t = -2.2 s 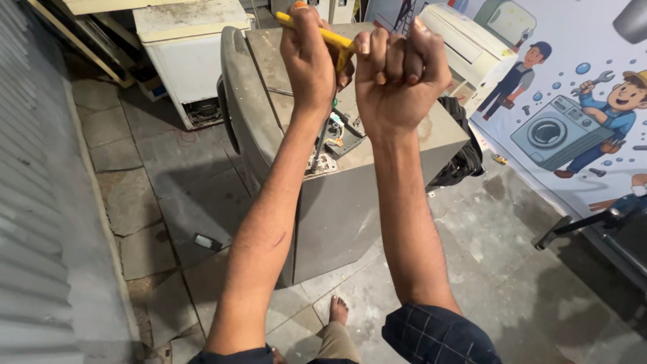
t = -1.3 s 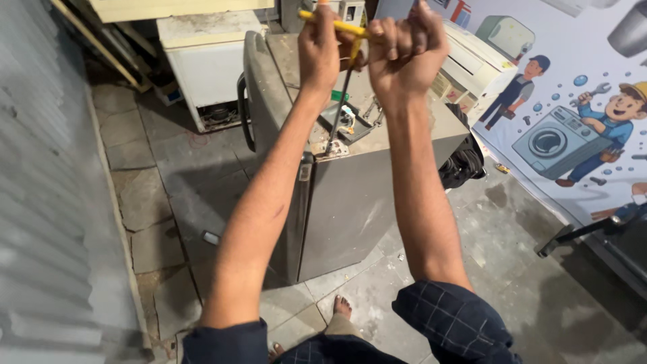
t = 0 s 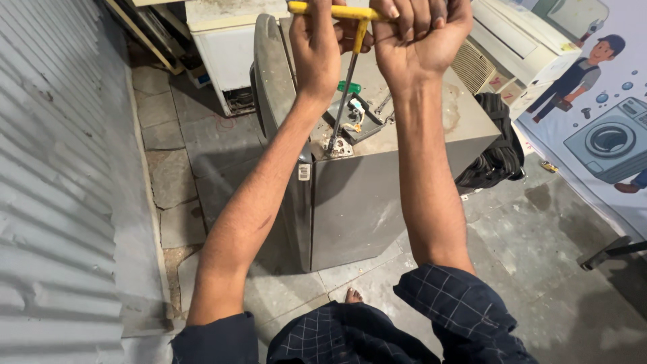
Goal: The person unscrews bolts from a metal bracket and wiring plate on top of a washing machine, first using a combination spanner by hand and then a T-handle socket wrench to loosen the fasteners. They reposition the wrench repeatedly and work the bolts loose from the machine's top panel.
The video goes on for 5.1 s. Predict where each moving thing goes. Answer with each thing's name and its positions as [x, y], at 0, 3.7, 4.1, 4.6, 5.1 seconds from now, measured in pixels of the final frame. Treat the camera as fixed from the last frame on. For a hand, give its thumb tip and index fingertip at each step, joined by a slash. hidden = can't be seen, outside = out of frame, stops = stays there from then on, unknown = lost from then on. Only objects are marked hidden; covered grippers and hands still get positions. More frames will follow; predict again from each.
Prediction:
yellow T-handle socket wrench: [351, 69] [337, 76] [336, 79] [344, 72] [342, 69]
left hand: outside/[345, 11] [337, 28]/[326, 16] [342, 15]/[325, 13] [364, 9]/[333, 28] [348, 11]/[330, 26]

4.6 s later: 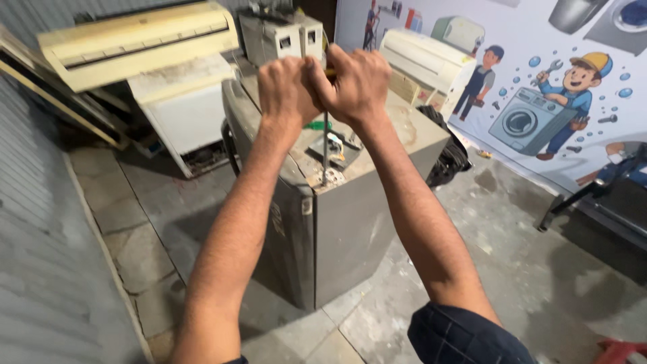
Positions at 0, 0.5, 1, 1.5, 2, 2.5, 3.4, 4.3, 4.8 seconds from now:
left hand: [329, 66]/[305, 84] [315, 70]/[302, 83] [313, 71]/[299, 81] [314, 67]/[300, 83] [317, 65]/[304, 81] [312, 75]/[301, 78] [329, 71]/[315, 77] [347, 68]/[337, 80] [356, 72]/[346, 82]
right hand: [311, 62]/[336, 74] [311, 53]/[329, 70] [311, 59]/[327, 75] [322, 58]/[335, 72] [321, 59]/[333, 71] [312, 59]/[326, 71] [323, 59]/[339, 73] [346, 62]/[359, 83] [360, 70]/[369, 89]

